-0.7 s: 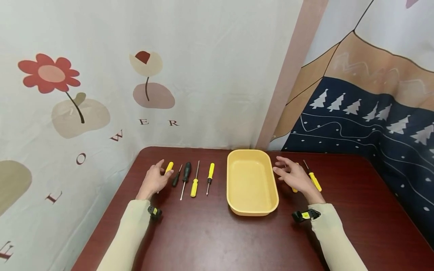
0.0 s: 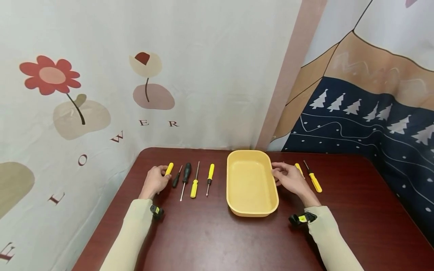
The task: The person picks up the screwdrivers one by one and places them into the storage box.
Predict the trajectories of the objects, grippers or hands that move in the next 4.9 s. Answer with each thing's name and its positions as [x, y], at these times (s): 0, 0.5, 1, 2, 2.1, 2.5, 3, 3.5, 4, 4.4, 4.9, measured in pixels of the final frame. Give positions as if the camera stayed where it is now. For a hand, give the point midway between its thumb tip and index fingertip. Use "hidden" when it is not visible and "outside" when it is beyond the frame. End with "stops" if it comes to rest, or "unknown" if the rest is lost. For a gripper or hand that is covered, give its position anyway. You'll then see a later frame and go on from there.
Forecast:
yellow screwdriver with black collar: [167, 174] [167, 174] [168, 174] [169, 172] [170, 172] [172, 170] [176, 169] [183, 167] [188, 165] stops
left hand: [162, 171] [162, 172] [162, 173] [163, 171] [164, 170] [166, 168] [170, 167] [176, 165] [181, 164] stops

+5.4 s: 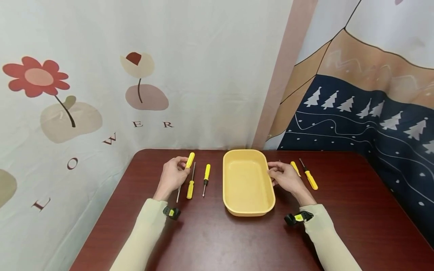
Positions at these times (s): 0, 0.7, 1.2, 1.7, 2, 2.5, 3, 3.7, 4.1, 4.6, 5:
yellow screwdriver with black collar: [188, 166] [196, 165] [201, 164] [208, 162] [212, 162] [218, 161] [225, 160] [234, 159] [239, 160] [246, 164] [250, 168]
left hand: [182, 164] [190, 163] [196, 162] [202, 161] [207, 161] [213, 160] [219, 158] [229, 154] [235, 154] [242, 158] [246, 161]

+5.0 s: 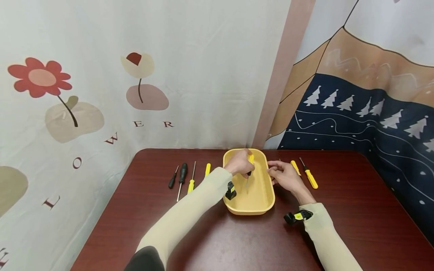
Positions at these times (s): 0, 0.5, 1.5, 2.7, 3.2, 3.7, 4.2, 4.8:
yellow screwdriver with black collar: [250, 167] [255, 175] [259, 178] stops
left hand: [246, 160] [251, 169] [256, 171] [255, 166] [257, 164] [257, 163] [252, 157] [238, 150]

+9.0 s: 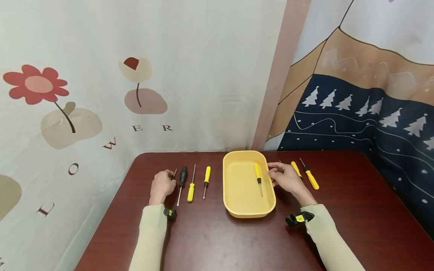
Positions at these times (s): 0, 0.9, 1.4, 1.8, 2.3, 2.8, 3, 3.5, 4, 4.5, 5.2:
small black screwdriver: [174, 177] [174, 176] [175, 173] [180, 171] [187, 169] [193, 170] [196, 169] [202, 170] [207, 169] [215, 167] [224, 166]
left hand: [167, 177] [167, 176] [169, 172] [173, 169] [179, 170] [186, 170] [189, 170] [196, 170] [202, 168] [209, 165] [219, 164]

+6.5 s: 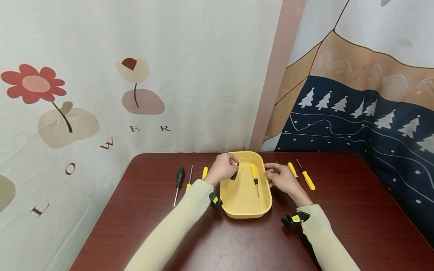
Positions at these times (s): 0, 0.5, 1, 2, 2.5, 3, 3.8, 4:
small black screwdriver: [237, 168] [242, 171] [245, 173] [248, 177] stops
left hand: [233, 165] [235, 170] [237, 169] [243, 172] [244, 172] [243, 172] [245, 170] [247, 166]

